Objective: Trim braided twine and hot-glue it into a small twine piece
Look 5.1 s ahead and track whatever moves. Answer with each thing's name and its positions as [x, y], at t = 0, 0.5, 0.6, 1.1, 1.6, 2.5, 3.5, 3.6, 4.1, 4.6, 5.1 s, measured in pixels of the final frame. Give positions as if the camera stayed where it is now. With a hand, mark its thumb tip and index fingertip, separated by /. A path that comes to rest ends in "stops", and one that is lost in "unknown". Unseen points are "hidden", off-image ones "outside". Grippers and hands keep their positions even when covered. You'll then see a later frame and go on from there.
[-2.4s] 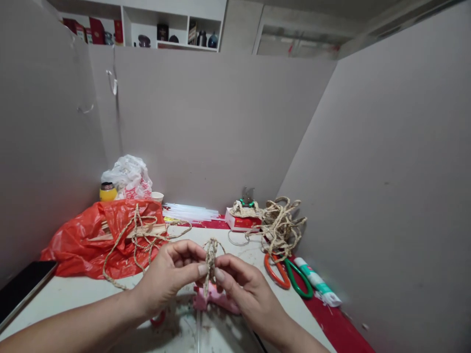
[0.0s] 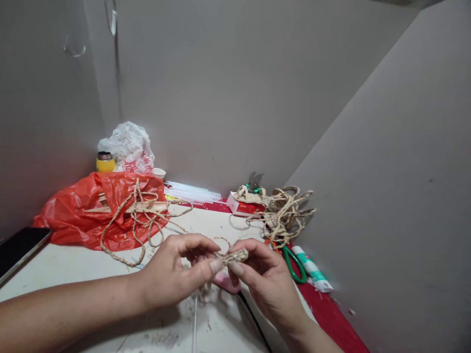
braided twine piece: [232, 258] [244, 256] [242, 256] [246, 259] [242, 267] [242, 265] [249, 263] [250, 263] [247, 270] stops
left hand: [277, 260]/[278, 253] [286, 274]/[283, 246] [283, 271]/[282, 251] [279, 261]/[293, 271] [288, 276]/[294, 276] [279, 274]/[287, 280] [267, 260]/[276, 256] [267, 259]/[276, 256] [285, 270]/[289, 276] [282, 269]/[285, 279] [284, 270]/[289, 277]
right hand: [286, 261]/[287, 252] [308, 254]/[311, 243] [307, 254]/[310, 243] [306, 255]/[309, 247] [295, 263]/[297, 253] [289, 264]/[285, 255] [291, 257]/[288, 253] [291, 257]/[288, 254] [287, 267]/[282, 262] [283, 266]/[281, 259] [293, 264]/[286, 257]

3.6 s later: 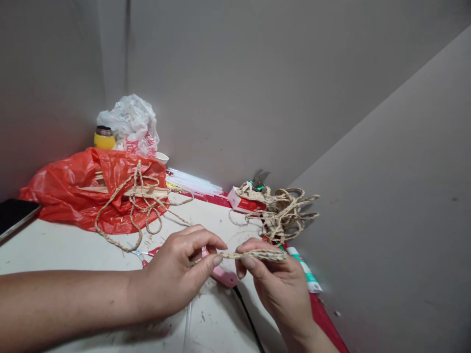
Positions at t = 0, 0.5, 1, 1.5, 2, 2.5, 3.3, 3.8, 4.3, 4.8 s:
braided twine piece: [252, 256] [248, 263] [248, 261] [246, 261] [241, 260] [237, 269] [235, 257] [236, 256] [239, 261] [229, 242]
left hand: [271, 254]/[281, 252] [292, 268]/[294, 273] [288, 266]/[291, 277] [291, 268]/[294, 275] [291, 271]/[291, 277] [289, 275]/[289, 282] [285, 262]/[290, 271] [285, 264]/[287, 270] [288, 272]/[292, 277] [274, 245]/[276, 250]
right hand: [296, 254]/[293, 250] [292, 264]/[287, 258] [288, 262]/[287, 255] [300, 262]/[291, 254] [313, 250]/[297, 246] [309, 243]/[298, 259] [292, 258]/[285, 250] [308, 251]/[290, 232] [298, 257]/[293, 255] [319, 255]/[298, 232]

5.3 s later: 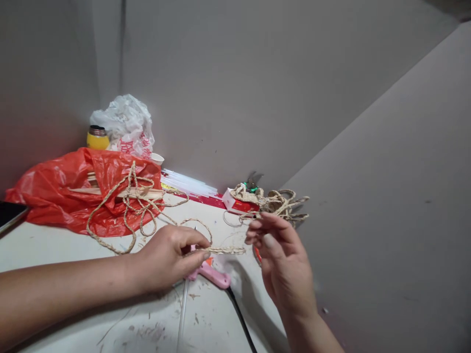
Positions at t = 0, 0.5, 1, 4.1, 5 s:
braided twine piece: [223, 251] [222, 241] [209, 224] [197, 219] [203, 220]
pink hot glue gun: [206, 272] [206, 272] [206, 272] [255, 267] hidden
left hand: [261, 250]/[265, 254] [263, 244]/[266, 248] [260, 231]/[259, 232] [250, 224]/[253, 220] [258, 228]/[255, 219]
right hand: [318, 230]/[320, 214] [307, 229]/[307, 230] [274, 251]/[270, 257] [278, 257]/[271, 239] unknown

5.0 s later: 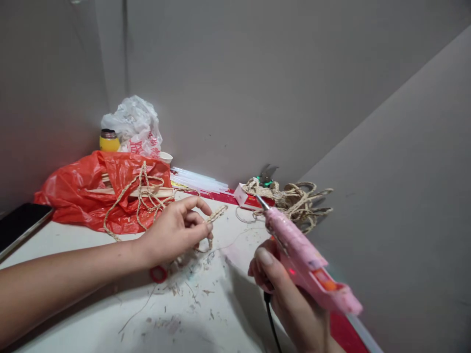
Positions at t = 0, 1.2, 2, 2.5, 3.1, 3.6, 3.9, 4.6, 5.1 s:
braided twine piece: [213, 218] [231, 264] [232, 260] [234, 260] [232, 260] [230, 256] [232, 259] [242, 260] [212, 228]
pink hot glue gun: hidden [280, 257] [286, 256] [286, 256] [283, 257] [285, 253] [277, 256] [288, 249] [275, 243]
left hand: [268, 225]/[265, 216] [283, 264]/[289, 265] [278, 260]/[281, 262] [277, 259]/[282, 262] [275, 259]/[279, 268] [274, 253]/[276, 256] [279, 261]/[281, 255] [285, 259]/[291, 258] [283, 242]/[278, 239]

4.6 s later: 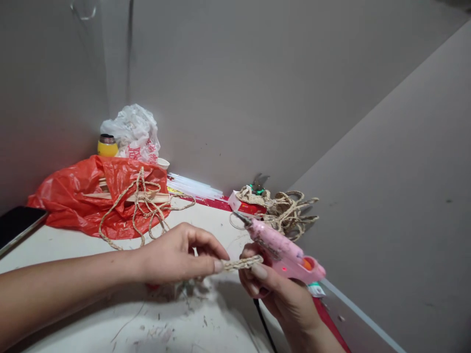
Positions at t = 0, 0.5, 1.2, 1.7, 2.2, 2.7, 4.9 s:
braided twine piece: [238, 265] [210, 232] [211, 230] [209, 236] [234, 217] [225, 223] [210, 230]
pink hot glue gun: [282, 253] [270, 247] [258, 247] [265, 252] [292, 236] [284, 240] [260, 262]
left hand: [279, 263]/[285, 262] [277, 246]/[273, 244] [263, 213]/[267, 205] [252, 211]/[255, 203] [253, 210]/[258, 216] [254, 208]/[256, 215] [262, 238]/[259, 234]
right hand: [309, 260]/[299, 253] [305, 249]/[296, 246] [289, 249]/[284, 250] [293, 254]/[283, 226] [316, 235]/[314, 232] [308, 241]/[300, 237] [289, 261]/[280, 243]

